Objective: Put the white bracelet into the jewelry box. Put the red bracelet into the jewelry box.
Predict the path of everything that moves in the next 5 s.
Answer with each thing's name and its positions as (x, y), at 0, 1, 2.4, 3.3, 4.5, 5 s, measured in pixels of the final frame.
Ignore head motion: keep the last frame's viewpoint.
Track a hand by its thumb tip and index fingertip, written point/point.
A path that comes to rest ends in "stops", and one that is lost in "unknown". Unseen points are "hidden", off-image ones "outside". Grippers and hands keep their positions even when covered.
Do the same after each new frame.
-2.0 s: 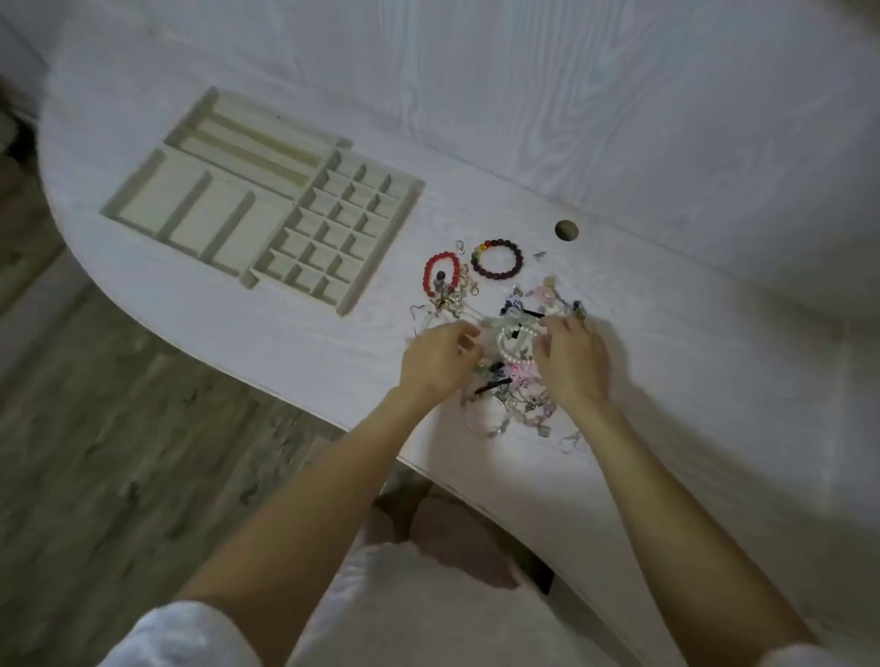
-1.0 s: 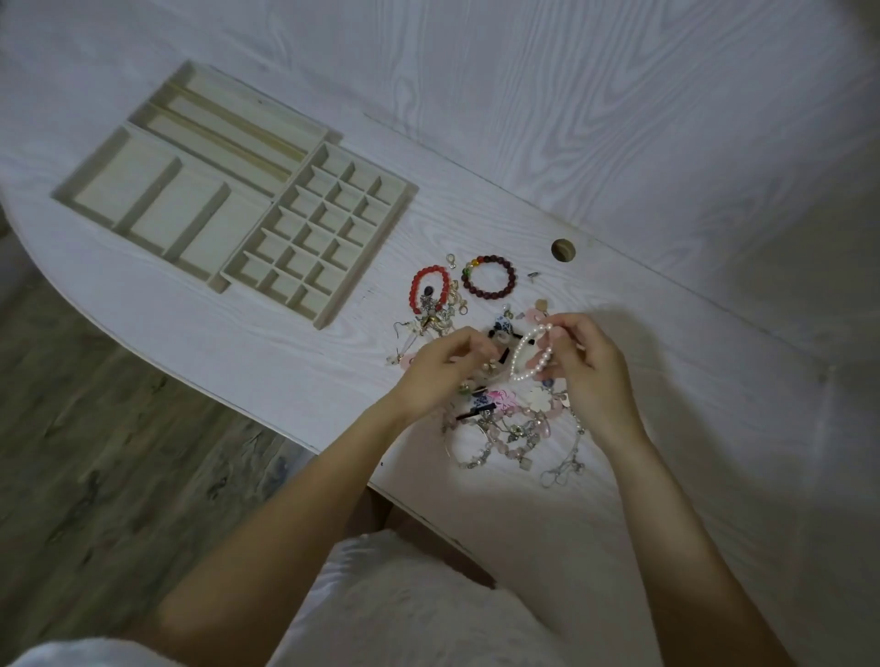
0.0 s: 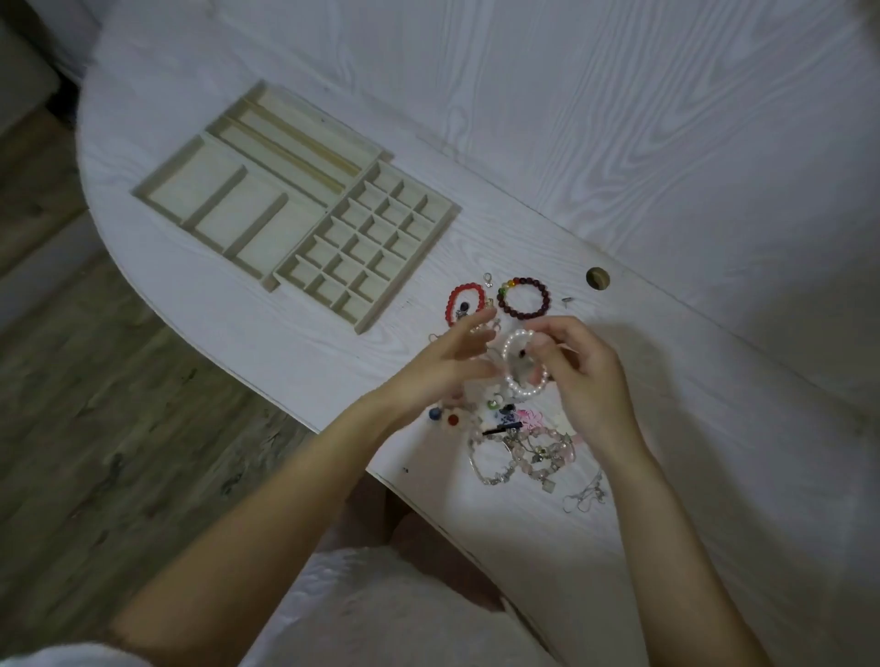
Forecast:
white pearl bracelet: (525, 363) (247, 196) stops
red bead bracelet: (465, 303) (465, 303) (465, 303) (461, 310) (428, 258) (416, 248)
left hand: (505, 369)/(505, 313) (214, 181)/(214, 170) (320, 238)/(325, 215) (443, 283)/(444, 282) (429, 234)/(430, 241) (415, 221)/(417, 228)
right hand: (532, 335)/(522, 325) (253, 188)/(258, 179) (375, 249)/(376, 251) (498, 350)/(497, 342) (500, 297)/(488, 298) (547, 316)/(538, 318)

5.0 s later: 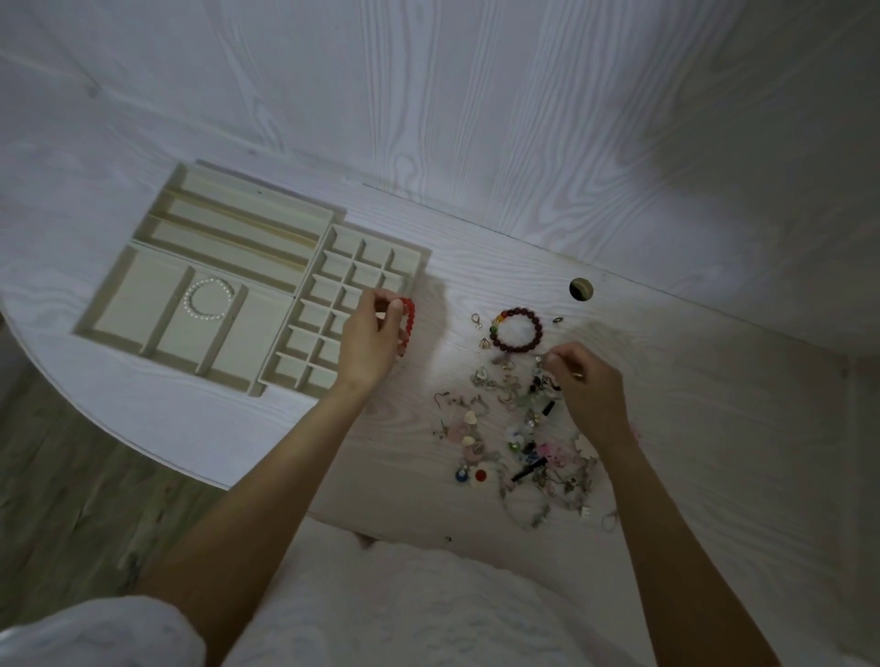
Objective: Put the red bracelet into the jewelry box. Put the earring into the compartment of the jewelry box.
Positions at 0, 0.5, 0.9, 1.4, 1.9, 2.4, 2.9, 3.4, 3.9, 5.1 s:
red bead bracelet: (404, 325) (376, 341) (164, 310) (145, 291) (147, 284) (148, 274) stops
silver heart earring: (484, 342) (484, 342) (484, 342) (484, 342) (484, 342) (484, 342) (484, 342) (484, 342) (484, 342) (377, 259)
left hand: (396, 297)/(399, 302) (373, 342)/(369, 314) (146, 321)/(139, 304) (121, 315)/(144, 301) (126, 298)/(135, 280) (117, 278)/(123, 278) (141, 301)/(134, 285) (277, 325)/(278, 312) (468, 421)/(472, 395) (292, 311)/(287, 294)
right hand: (550, 357)/(542, 360) (382, 353)/(386, 325) (190, 309)/(187, 301) (162, 285)/(151, 274) (141, 295)/(172, 293) (148, 293)/(184, 288) (151, 300)/(161, 285) (352, 341)/(343, 335) (526, 416)/(527, 399) (378, 258)/(373, 255)

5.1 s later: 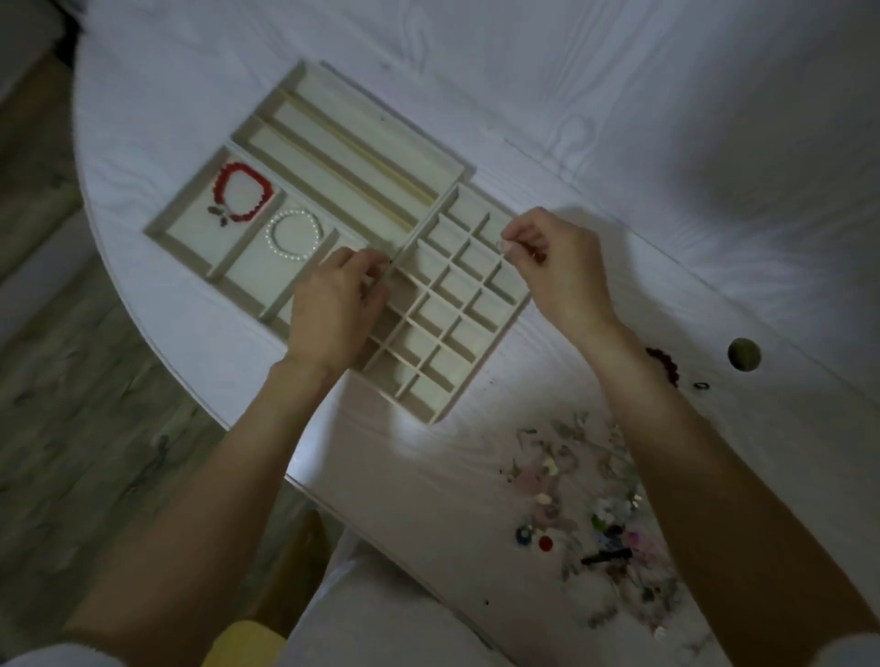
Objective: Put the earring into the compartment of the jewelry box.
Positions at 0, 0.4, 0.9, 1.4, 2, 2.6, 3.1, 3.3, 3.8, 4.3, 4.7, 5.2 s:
silver heart earring: (503, 246) (459, 220) (459, 216) (454, 211) stops
silver heart earring: hidden hidden hidden hidden hidden (591, 384) (535, 256) (526, 258) (519, 251) stops
left hand: (384, 280)/(384, 258) (383, 275)/(386, 263) (381, 275)/(386, 265) (379, 276)/(383, 267) (481, 365)/(474, 338) (481, 359)/(483, 340) (411, 292)/(403, 277) (383, 290)/(381, 261) (377, 283)/(376, 263) (376, 283)/(373, 264) (496, 343)/(495, 313) (491, 333)/(498, 314)
right hand: (506, 245)/(501, 239) (488, 202)/(480, 196) (463, 202)/(470, 204) (458, 189)/(476, 190) (595, 420)/(605, 404) (596, 388)/(591, 377) (538, 250)/(537, 246) (533, 247)/(532, 239) (534, 262)/(521, 250) (531, 250)/(525, 253) (636, 364)/(637, 346) (600, 357)/(597, 361)

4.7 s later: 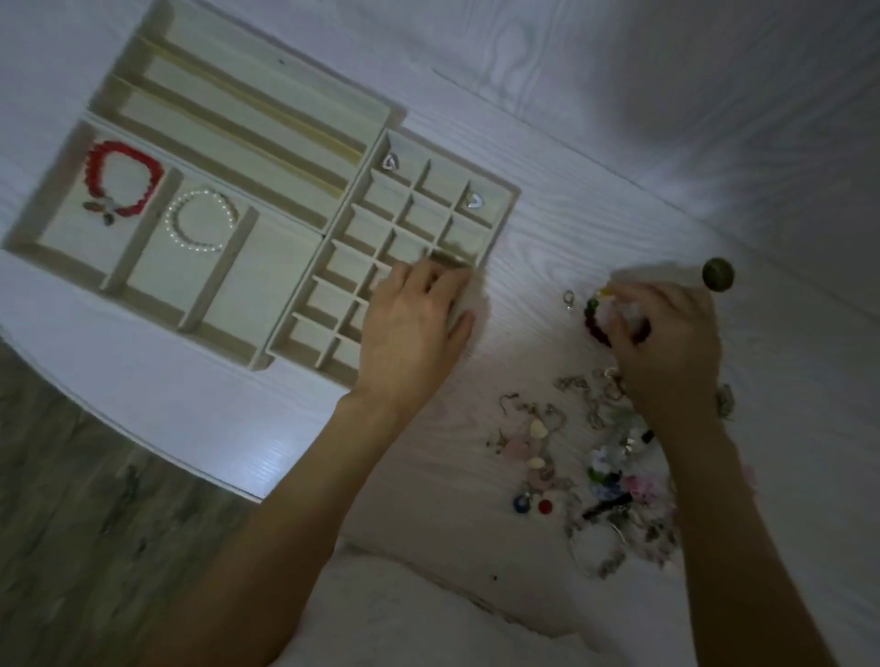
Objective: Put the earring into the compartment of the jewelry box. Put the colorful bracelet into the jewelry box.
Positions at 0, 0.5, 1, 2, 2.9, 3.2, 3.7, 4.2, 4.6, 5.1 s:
dark bracelet with colorful beads: (616, 318) (616, 318) (616, 318) (616, 318) (616, 318) (616, 318) (622, 317) (500, 312) (122, 239) (83, 240)
small metal loop earring: (568, 298) (561, 305) (490, 191) (440, 188) stops
left hand: (464, 309)/(458, 276) (457, 300)/(461, 277) (392, 260)/(382, 241) (322, 246)/(319, 225) (319, 248)/(317, 222) (334, 246)/(321, 223) (607, 295)/(599, 273) (463, 299)/(473, 293) (67, 256)/(28, 217) (21, 235)/(33, 223)
right hand: (617, 307)/(616, 287) (578, 305)/(575, 310) (493, 190)/(487, 183) (473, 189)/(441, 179) (434, 179)/(436, 174) (538, 206)/(538, 195) (636, 311)/(656, 307) (528, 284)/(524, 280) (146, 228)/(136, 211) (86, 198)/(104, 199)

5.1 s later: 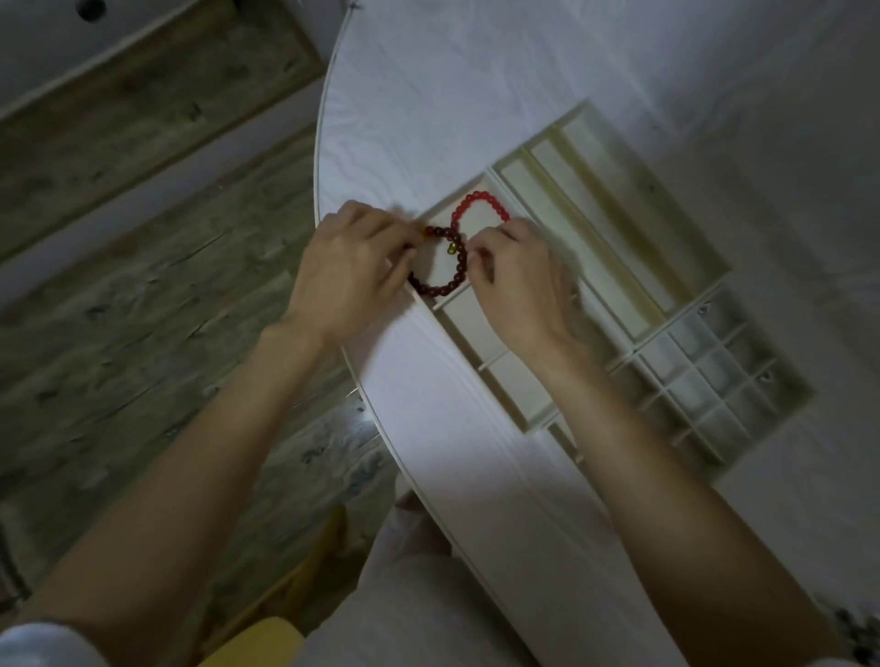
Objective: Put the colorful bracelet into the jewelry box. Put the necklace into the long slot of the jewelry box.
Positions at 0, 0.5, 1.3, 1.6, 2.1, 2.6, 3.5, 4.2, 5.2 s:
thin silver chain necklace: hidden hidden hidden hidden hidden (779, 590) (798, 600) (744, 559) (641, 195)
left hand: (410, 245)/(414, 236) (409, 252)/(420, 235) (412, 260)/(422, 246) (424, 297)/(429, 284) (517, 342)/(525, 324) (777, 608)/(781, 570) (804, 603)/(813, 602) (665, 507)/(665, 506) (567, 118)/(573, 120)
right hand: (476, 240)/(473, 239) (458, 261)/(454, 258) (462, 256)/(461, 234) (462, 250)/(452, 235) (636, 366)/(615, 349) (812, 654)/(830, 633) outside outside (761, 244)/(757, 244)

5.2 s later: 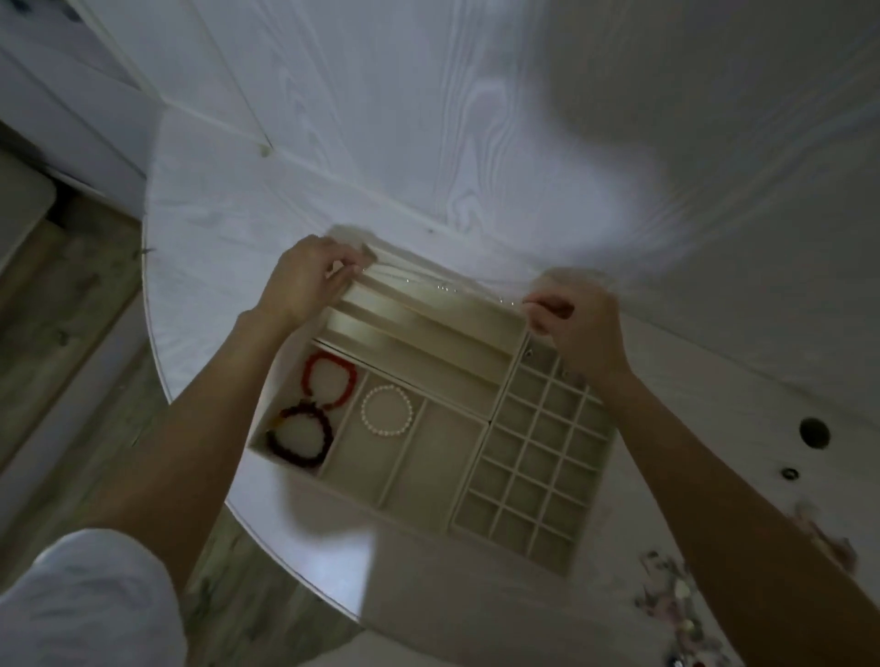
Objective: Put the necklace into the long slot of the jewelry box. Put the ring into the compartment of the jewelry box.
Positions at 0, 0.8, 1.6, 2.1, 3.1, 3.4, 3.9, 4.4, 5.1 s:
thin silver chain necklace: (443, 287) (437, 303) (457, 303) (440, 294) stops
pink ring: (797, 526) (797, 526) (797, 526) (797, 526) (830, 563) (622, 591) (548, 551) stops
left hand: (352, 269)/(359, 266) (367, 273)/(371, 272) (390, 268)/(389, 273) (593, 508)/(578, 470) (602, 532)/(603, 505) (608, 587)/(613, 580) (533, 543)/(539, 533) (526, 546)/(533, 536) (529, 567)/(537, 541)
right hand: (528, 304)/(526, 305) (513, 334)/(514, 333) (536, 322)/(537, 332) (771, 571)/(766, 555) (858, 574)/(827, 558) (622, 591)/(631, 588) (567, 564)/(558, 545) (583, 549)/(575, 546) (565, 556)/(569, 559)

